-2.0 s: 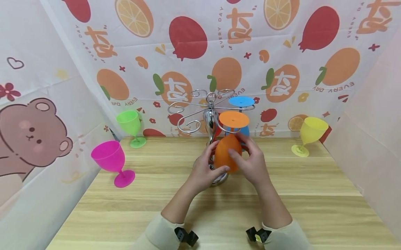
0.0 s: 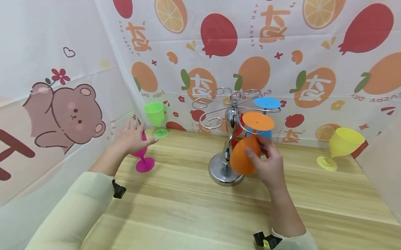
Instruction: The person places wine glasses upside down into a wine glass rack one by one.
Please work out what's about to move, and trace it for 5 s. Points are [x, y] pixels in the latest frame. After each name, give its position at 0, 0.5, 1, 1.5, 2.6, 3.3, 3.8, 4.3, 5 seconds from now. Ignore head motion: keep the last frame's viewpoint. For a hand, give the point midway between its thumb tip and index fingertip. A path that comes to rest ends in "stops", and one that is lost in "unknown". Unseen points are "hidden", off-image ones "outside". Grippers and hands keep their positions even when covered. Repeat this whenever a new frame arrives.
pink plastic wine glass: [140, 149] [141, 149] [142, 148] [142, 148] [173, 158] [189, 154] [191, 150] [202, 153] [214, 151]
left hand: [139, 130] [140, 132] [138, 132] [136, 133] [154, 137] [165, 132] [167, 130] [179, 133] [195, 137]

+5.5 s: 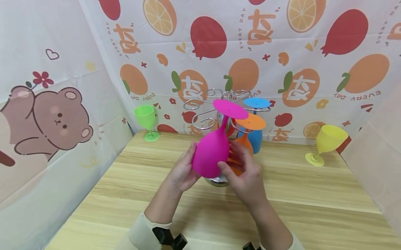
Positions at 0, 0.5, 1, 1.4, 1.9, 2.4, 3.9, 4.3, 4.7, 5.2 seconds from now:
pink plastic wine glass: [214, 146] [213, 145] [214, 144] [214, 142] [213, 142] [208, 140] [207, 143] stops
left hand: [192, 141] [192, 140] [197, 144] [196, 142] [193, 141] [193, 142] [194, 148] stops
right hand: [213, 154] [215, 154] [214, 153] [210, 155] [208, 156] [207, 157] [204, 162] [203, 163] stops

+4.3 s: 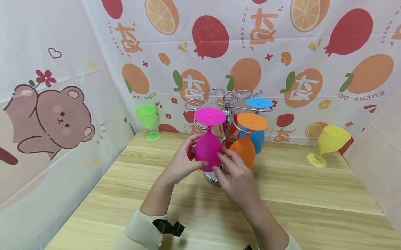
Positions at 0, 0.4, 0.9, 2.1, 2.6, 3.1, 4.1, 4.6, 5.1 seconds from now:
left hand: [195, 149] [196, 151] [196, 150] [197, 148] [197, 148] [198, 148] [198, 148] [189, 139] [196, 133]
right hand: [204, 163] [203, 165] [202, 164] [202, 164] [229, 153] [237, 145] [232, 143] stops

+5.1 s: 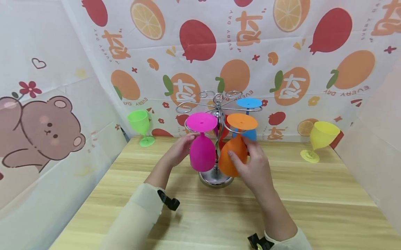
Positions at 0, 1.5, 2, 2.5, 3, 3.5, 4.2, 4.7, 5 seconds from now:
orange plastic wine glass: [235, 149] [235, 149] [228, 139] [220, 128] [220, 128] [221, 131] [221, 133] [219, 137] [220, 136]
red plastic wine glass: [224, 131] [224, 131] hidden hidden hidden hidden hidden hidden [231, 142]
chrome wine glass rack: [218, 136] hidden [197, 136] [187, 138] stops
right hand: [223, 144] [224, 144] [218, 134] [207, 124] stops

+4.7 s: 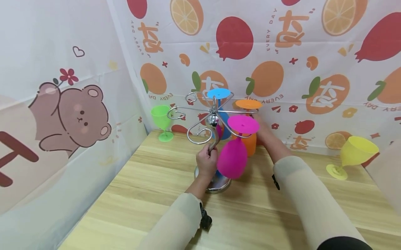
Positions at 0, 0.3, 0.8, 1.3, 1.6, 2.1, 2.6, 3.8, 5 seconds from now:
orange plastic wine glass: [249, 140] [251, 140] [252, 138] [260, 130] [264, 129] [267, 104] stops
pink plastic wine glass: [234, 151] [236, 151] [237, 148] [251, 143] [253, 141] [258, 139] stops
red plastic wine glass: hidden [256, 146] [261, 142] [272, 144] [277, 150] [285, 154] [289, 171] [258, 170] [252, 163]
chrome wine glass rack: [214, 139] [215, 138] [216, 136] [227, 132] [229, 131] stops
left hand: [204, 150] [204, 149] [205, 148] [215, 143] [218, 142] [210, 143] [212, 147] [251, 176] [234, 161]
right hand: [236, 112] [238, 121] [246, 127] [257, 133] [263, 137] [272, 142] [282, 151] [264, 156] [248, 165]

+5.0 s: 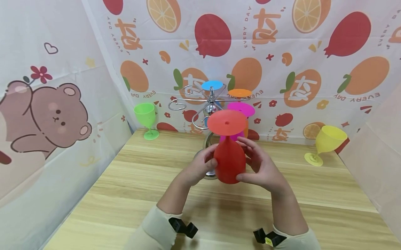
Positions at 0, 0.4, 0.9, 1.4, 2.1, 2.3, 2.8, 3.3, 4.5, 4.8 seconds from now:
red plastic wine glass: [229, 154] [229, 154] [228, 154] [231, 155] [231, 157] [232, 160] [233, 157] [225, 145] [217, 137] [214, 139]
left hand: [213, 153] [213, 153] [212, 153] [214, 146] [217, 152] [219, 155] [218, 157] [207, 143] [201, 138] [201, 138]
right hand: [227, 157] [224, 157] [224, 157] [222, 157] [226, 150] [231, 149] [236, 146] [224, 150] [217, 150] [214, 152]

